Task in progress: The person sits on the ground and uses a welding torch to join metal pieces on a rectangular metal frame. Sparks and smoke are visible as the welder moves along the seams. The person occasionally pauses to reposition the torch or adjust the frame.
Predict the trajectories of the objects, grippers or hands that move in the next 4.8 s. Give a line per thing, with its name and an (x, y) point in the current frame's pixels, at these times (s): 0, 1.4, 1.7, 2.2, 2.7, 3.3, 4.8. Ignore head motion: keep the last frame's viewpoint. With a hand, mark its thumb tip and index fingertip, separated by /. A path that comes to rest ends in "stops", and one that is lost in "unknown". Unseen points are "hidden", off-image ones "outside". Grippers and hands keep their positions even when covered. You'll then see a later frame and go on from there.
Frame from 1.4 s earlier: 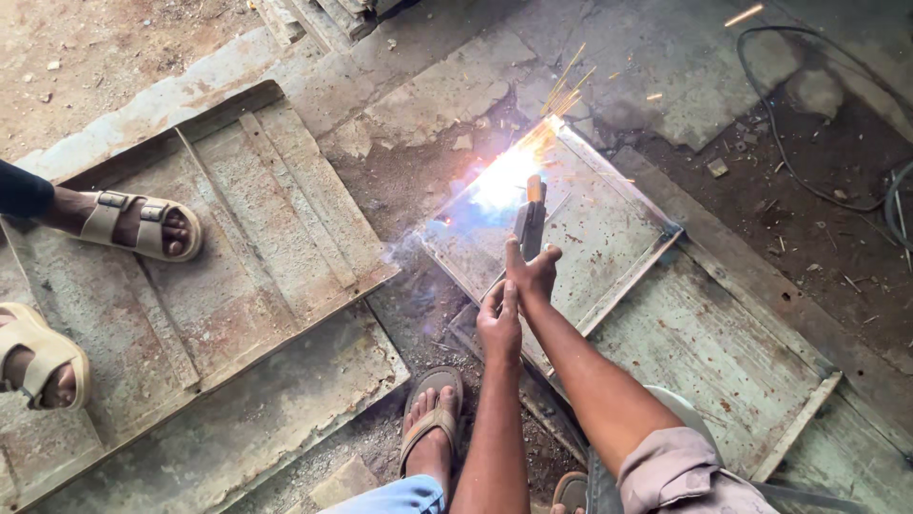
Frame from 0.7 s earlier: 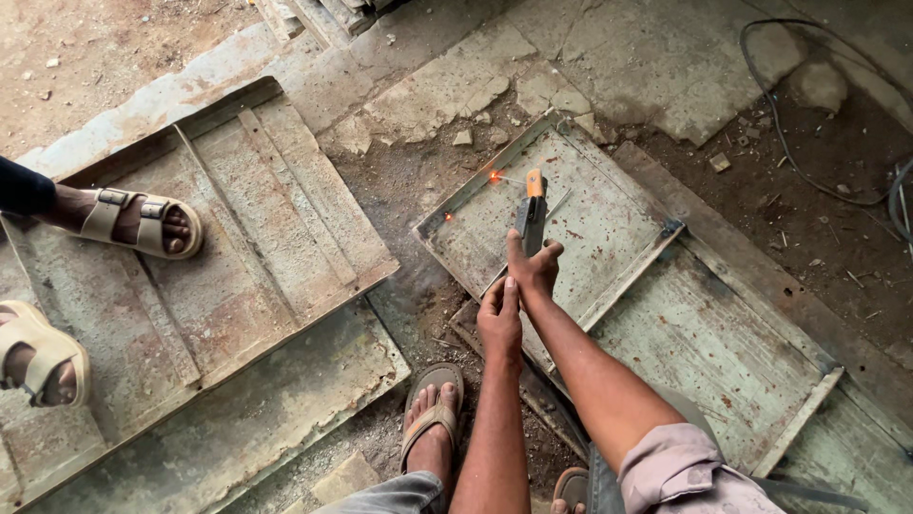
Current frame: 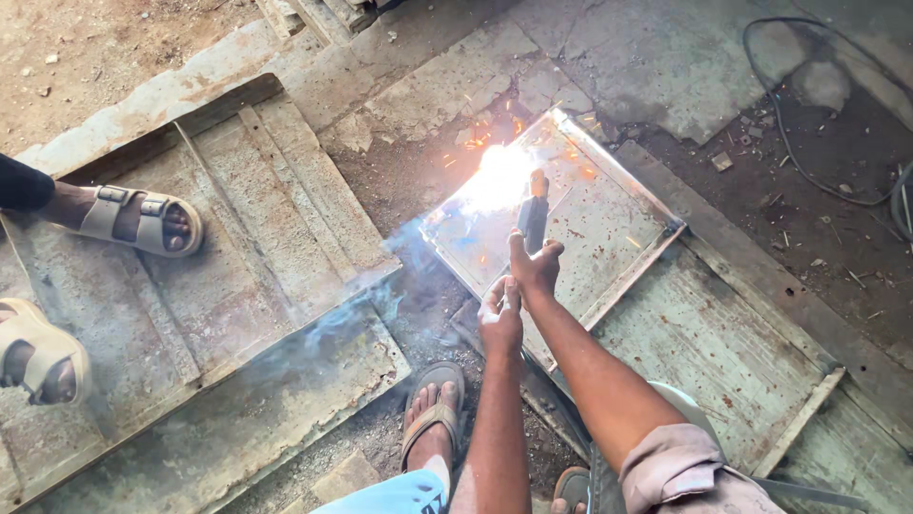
welding electrode holder with orange tip and cable: (534, 214) (532, 212) (552, 201) (597, 171) (569, 170) (572, 172) (562, 189)
right hand: (513, 233)/(546, 246) (510, 231)/(549, 241) (529, 215)/(556, 234) (576, 182)/(583, 204) (547, 182)/(566, 200) (540, 188)/(576, 202) (550, 177)/(555, 204)

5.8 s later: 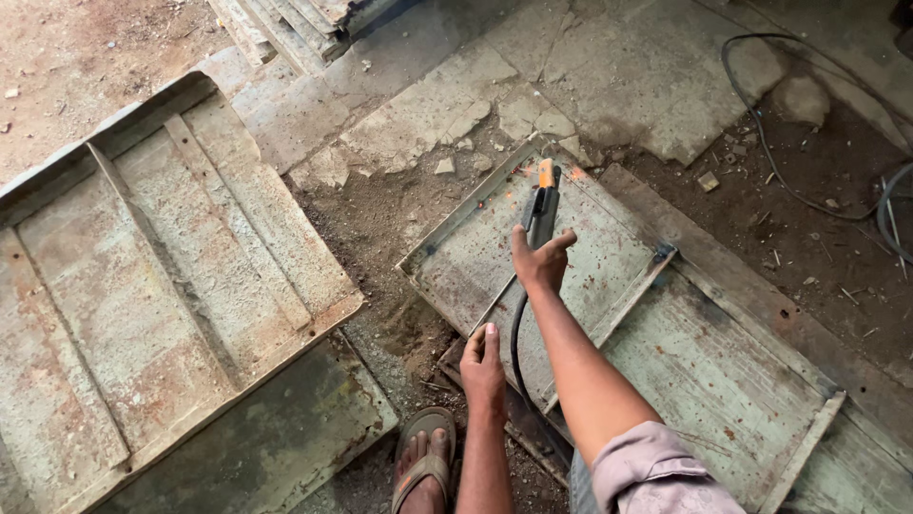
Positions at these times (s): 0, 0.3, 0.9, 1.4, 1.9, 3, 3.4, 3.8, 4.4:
welding electrode holder with orange tip and cable: (542, 207) (541, 208) (536, 203) (528, 201) (515, 201) (535, 175) (545, 175) (584, 173) (590, 161)
left hand: (490, 329)/(492, 327) (487, 327)/(490, 326) (481, 323)/(482, 323) (477, 331)/(477, 322) (458, 323)/(461, 323) (477, 323)/(481, 323) (487, 317)/(497, 316) (522, 300)/(531, 297) (457, 292)/(468, 295)
right hand: (518, 228)/(566, 231) (513, 224)/(568, 227) (509, 226)/(558, 225) (501, 222)/(556, 220) (487, 221)/(546, 218) (501, 201)/(576, 192) (511, 202)/(583, 183) (551, 201)/(631, 173) (556, 186)/(638, 172)

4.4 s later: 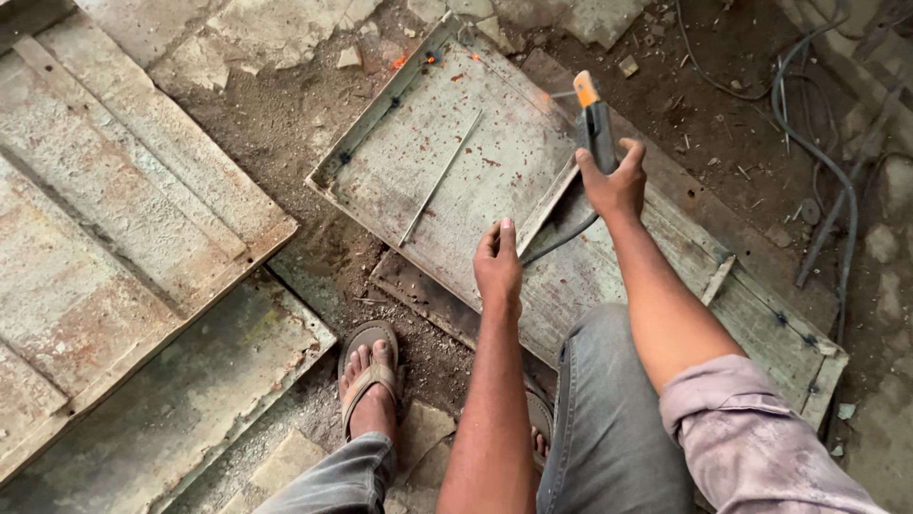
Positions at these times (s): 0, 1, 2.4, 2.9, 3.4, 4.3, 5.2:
welding electrode holder with orange tip and cable: (595, 126) outside outside outside outside stops
left hand: (508, 223)/(506, 224) (294, 123)/(314, 136) (395, 179)/(403, 184) stops
right hand: (574, 145)/(625, 131) outside (392, 8)/(470, 3) (377, 4)/outside (380, 17)/(451, 6) (385, 21)/(458, 5) (379, 13)/outside

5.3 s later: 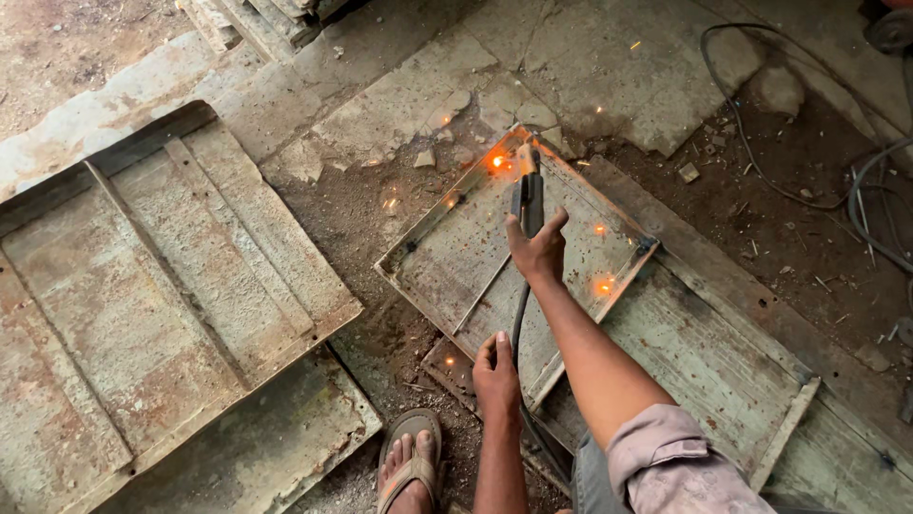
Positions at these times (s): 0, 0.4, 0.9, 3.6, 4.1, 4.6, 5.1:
welding electrode holder with orange tip and cable: (528, 194) (522, 194) (528, 183) outside outside (529, 512) outside
left hand: (500, 335)/(505, 336) (493, 335)/(498, 336) (495, 329)/(499, 331) outside outside outside outside
right hand: (505, 213)/(560, 200) (502, 216)/(549, 207) (504, 209)/(556, 196) outside outside outside outside

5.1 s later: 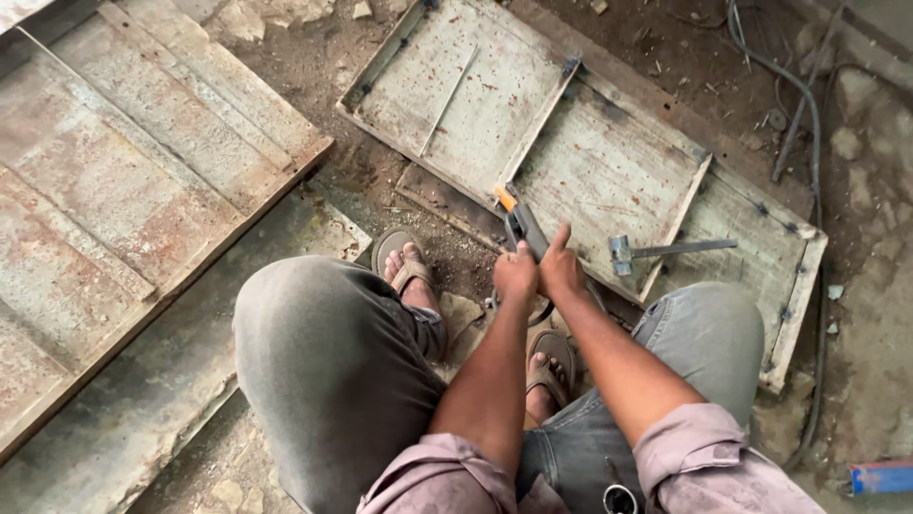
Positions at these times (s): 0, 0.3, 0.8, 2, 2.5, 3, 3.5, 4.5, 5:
right hand: (528, 243)/(578, 207) (531, 233)/(570, 211) (516, 243)/(558, 207) (529, 239)/(559, 213) (529, 239)/(563, 223) stops

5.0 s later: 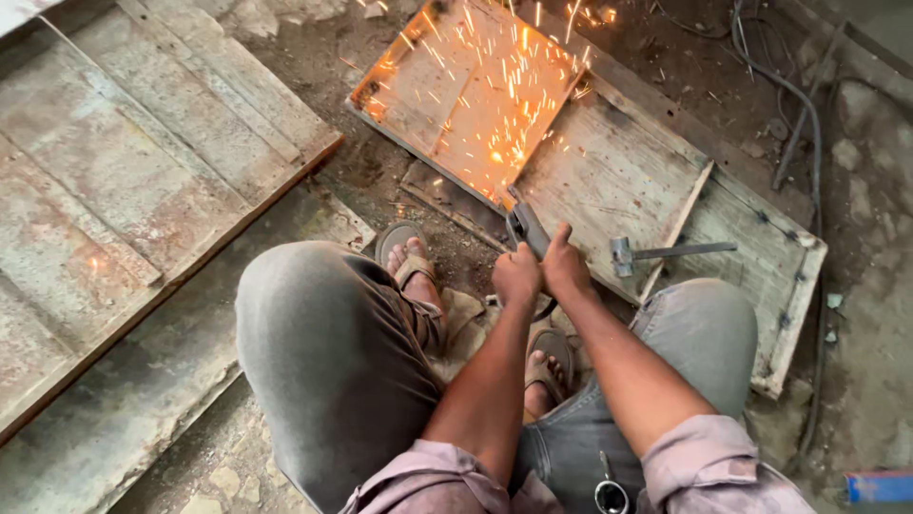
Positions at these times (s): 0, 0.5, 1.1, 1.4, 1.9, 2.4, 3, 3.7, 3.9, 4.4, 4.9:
right hand: (530, 252)/(569, 223) (537, 246)/(567, 226) (540, 241)/(567, 223) (537, 243)/(568, 220) (531, 244)/(567, 221) (542, 242)/(567, 224) (540, 240)/(566, 217) (547, 239)/(569, 215) (540, 237)/(566, 218) (532, 245)/(568, 218) (531, 243)/(568, 214)

